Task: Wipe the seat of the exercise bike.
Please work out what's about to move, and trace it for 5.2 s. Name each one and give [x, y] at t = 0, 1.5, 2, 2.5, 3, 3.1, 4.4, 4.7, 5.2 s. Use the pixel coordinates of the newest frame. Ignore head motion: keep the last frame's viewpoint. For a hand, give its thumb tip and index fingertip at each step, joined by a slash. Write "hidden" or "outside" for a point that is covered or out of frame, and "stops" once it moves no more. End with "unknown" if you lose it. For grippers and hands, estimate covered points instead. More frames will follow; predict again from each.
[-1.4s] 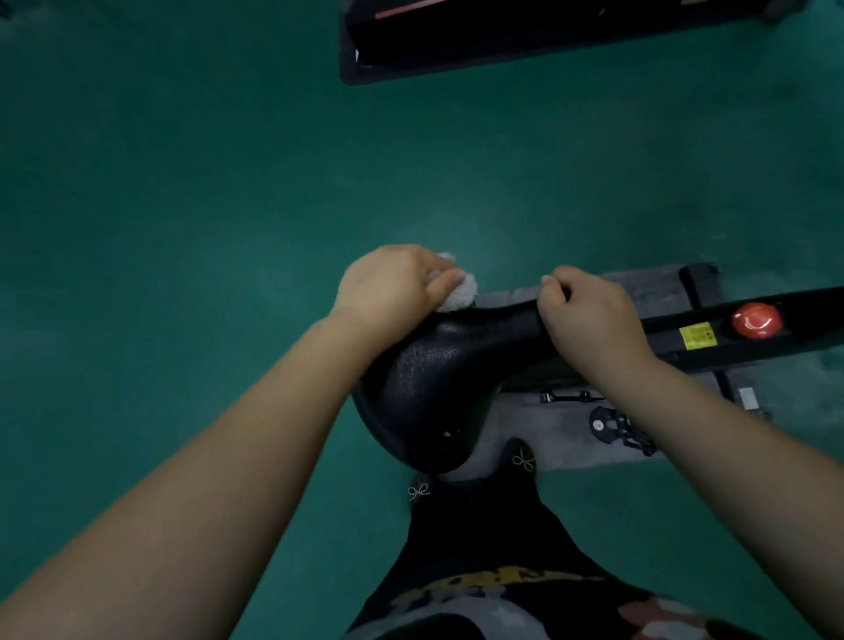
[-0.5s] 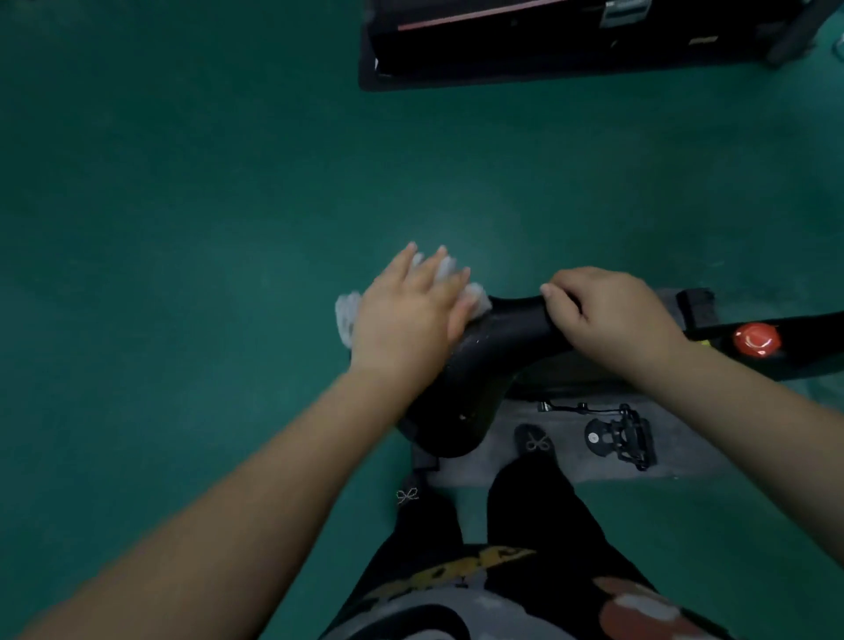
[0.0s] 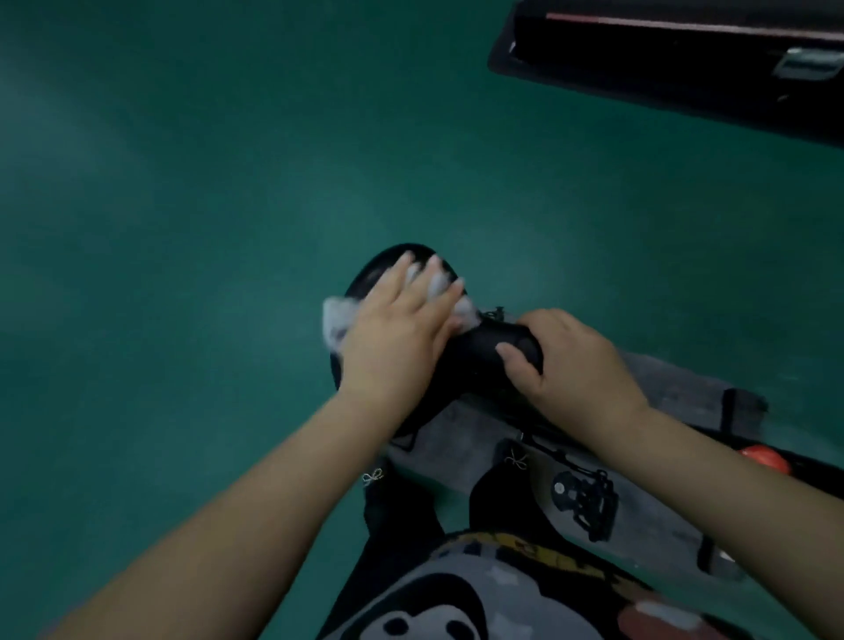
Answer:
small grey cleaning cloth: [419, 293] [375, 329] [412, 342] [394, 306] [448, 357] [432, 318] [410, 236] [400, 361] [474, 297]
left hand: [454, 314]/[451, 291] [374, 337]/[364, 317] [402, 345]/[389, 346] [387, 302]/[367, 302] [455, 342]/[435, 336] [441, 305]/[419, 298] [411, 224]/[407, 229] [397, 372]/[394, 366] [490, 284]/[486, 278]
right hand: [501, 345]/[519, 331] [502, 338]/[524, 337] [502, 335]/[525, 337] [505, 337]/[526, 339] [510, 336]/[522, 330] [510, 333]/[520, 328] [509, 339]/[518, 330] [509, 337]/[521, 328] [575, 327]/[572, 312]

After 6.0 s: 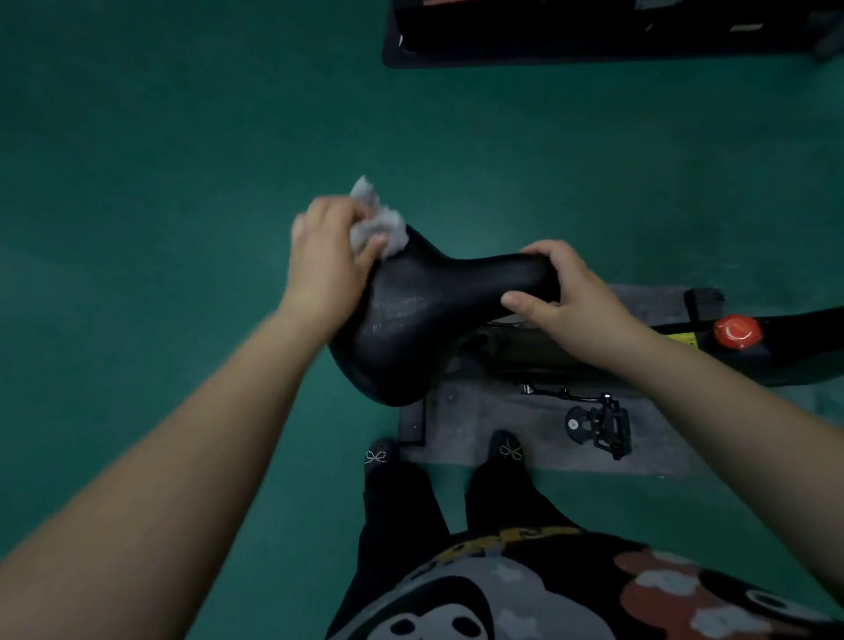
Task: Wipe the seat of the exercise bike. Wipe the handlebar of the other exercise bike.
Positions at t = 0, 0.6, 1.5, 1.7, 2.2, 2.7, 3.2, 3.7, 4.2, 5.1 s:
small grey cleaning cloth: [376, 224] [406, 373] outside outside outside hidden hidden hidden hidden hidden
left hand: [374, 234]/[361, 218] [396, 404]/[420, 386] outside outside outside unknown
right hand: [502, 296]/[519, 254] [517, 335]/[564, 276] outside outside outside unknown

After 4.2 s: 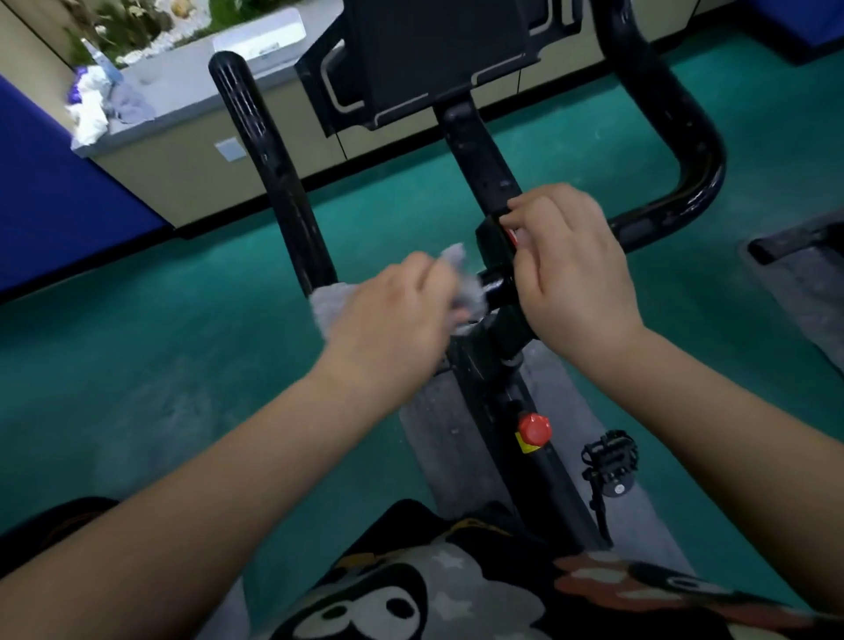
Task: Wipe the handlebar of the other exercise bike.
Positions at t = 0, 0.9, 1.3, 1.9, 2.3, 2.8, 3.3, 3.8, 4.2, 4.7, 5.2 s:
small grey cleaning cloth: [448, 288] [371, 303] [353, 287] [307, 184] [316, 196] [281, 96] [257, 47] [225, 50] [209, 53] [184, 46] [229, 62]
left hand: [457, 306]/[441, 269] [369, 321]/[351, 301] [348, 289]/[336, 290] [306, 175]/[303, 193] [307, 195]/[311, 207] [274, 98]/[277, 114] [258, 56]/[268, 71] [231, 51]/[208, 8] [195, 51]/[189, 36] [196, 49]/[165, 25] [228, 61]/[212, 48]
right hand: [530, 236]/[516, 225] [523, 236]/[515, 228] [509, 236]/[510, 228] [504, 232]/[513, 221] [506, 233]/[510, 221] [505, 236]/[509, 226] [504, 232]/[508, 226] stops

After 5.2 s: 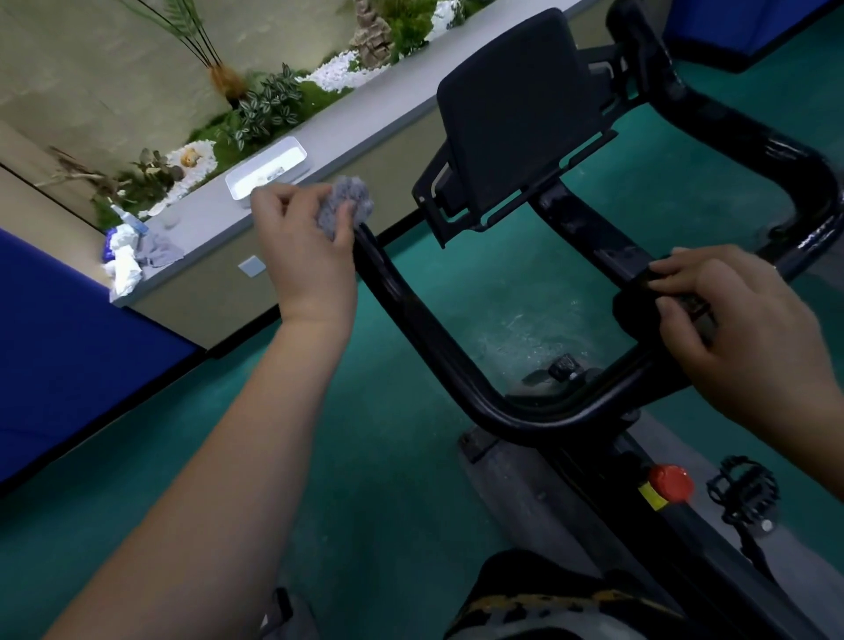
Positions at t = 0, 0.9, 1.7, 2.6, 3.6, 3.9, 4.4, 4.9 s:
small grey cleaning cloth: [343, 206] [447, 314] [589, 401] [629, 372] [563, 258] [632, 250] [571, 204] [608, 217]
left hand: [344, 205]/[326, 198] [440, 303]/[447, 315] [638, 413]/[577, 376] [667, 385]/[619, 341] [588, 270]/[566, 207] [622, 285]/[640, 262] [555, 231]/[587, 207] [593, 250]/[615, 228]
right hand: [664, 301]/[660, 293] [665, 304]/[660, 294] [674, 305]/[664, 296] [670, 307]/[660, 297] [678, 313]/[686, 295] [670, 314]/[696, 294] stops

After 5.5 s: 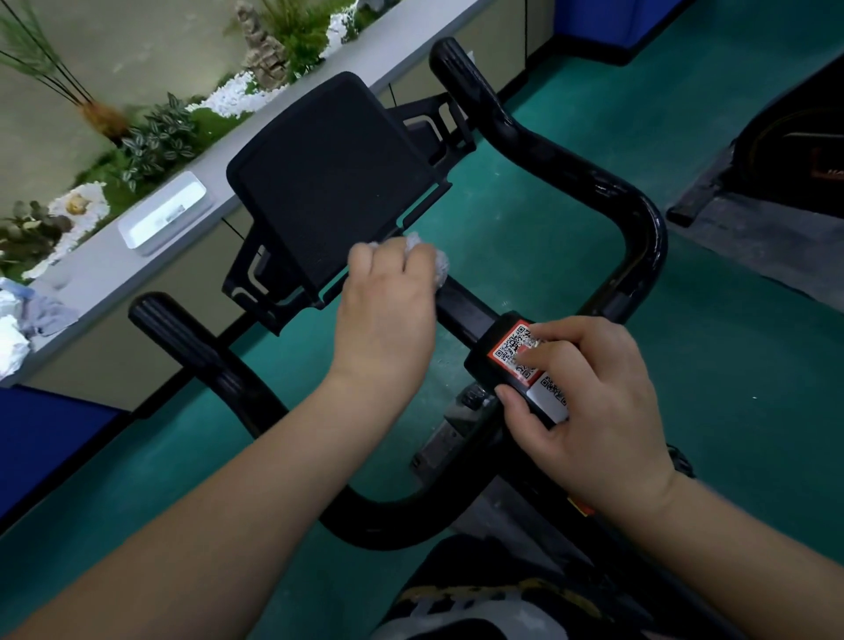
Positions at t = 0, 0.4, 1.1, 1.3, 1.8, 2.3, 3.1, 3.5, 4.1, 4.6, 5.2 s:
small grey cleaning cloth: [425, 259] [423, 262] [417, 268] [396, 317] [563, 320] [619, 308] [628, 239] [647, 258] [601, 304] [629, 242] [565, 169]
left hand: [410, 288]/[419, 265] [408, 287]/[420, 268] [408, 302]/[426, 278] [406, 324]/[394, 275] [591, 383]/[599, 300] [593, 365]/[542, 316] [580, 357]/[525, 321] [579, 347]/[539, 320] [491, 263]/[446, 302] [491, 273]/[455, 302] [485, 275]/[455, 303]
right hand: [508, 378]/[533, 357] [509, 379]/[532, 356] [509, 380]/[532, 355] [511, 379]/[531, 360] [641, 277]/[590, 240] [628, 316]/[598, 260] [624, 229]/[615, 196] [646, 239]/[629, 211] [604, 315]/[580, 299] [614, 235]/[597, 214] [556, 161]/[553, 136]

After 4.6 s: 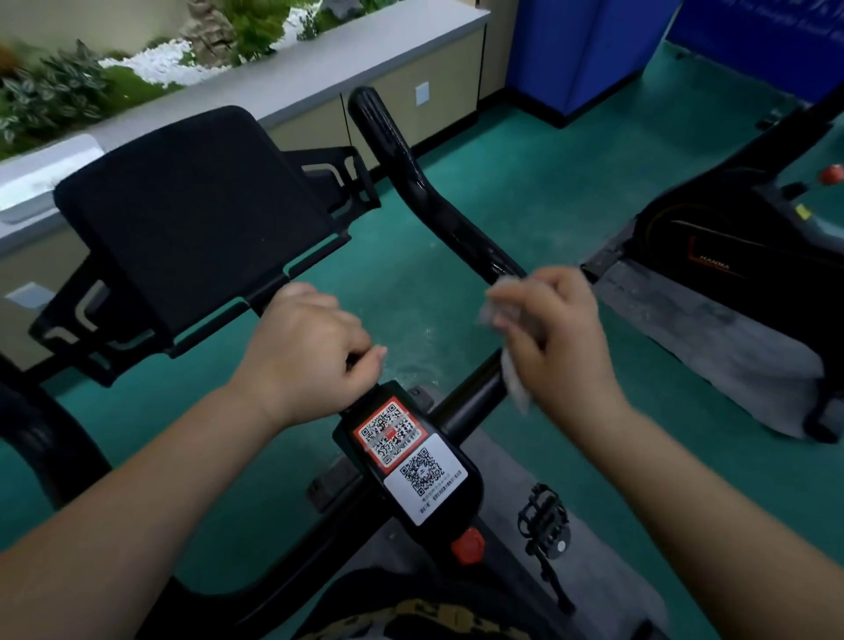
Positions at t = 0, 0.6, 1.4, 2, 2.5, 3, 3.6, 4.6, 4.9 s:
small grey cleaning cloth: [510, 327] [466, 242] [429, 209] [360, 99] [368, 106] [441, 197] [421, 173] [365, 92] [428, 174]
right hand: [498, 318]/[485, 296] [459, 233]/[459, 207] [434, 208]/[437, 176] [374, 101]/[376, 69] [372, 114]/[382, 87] [430, 159]/[430, 200] [416, 149]/[408, 137] [347, 72]/[348, 68] [418, 162]/[427, 159]

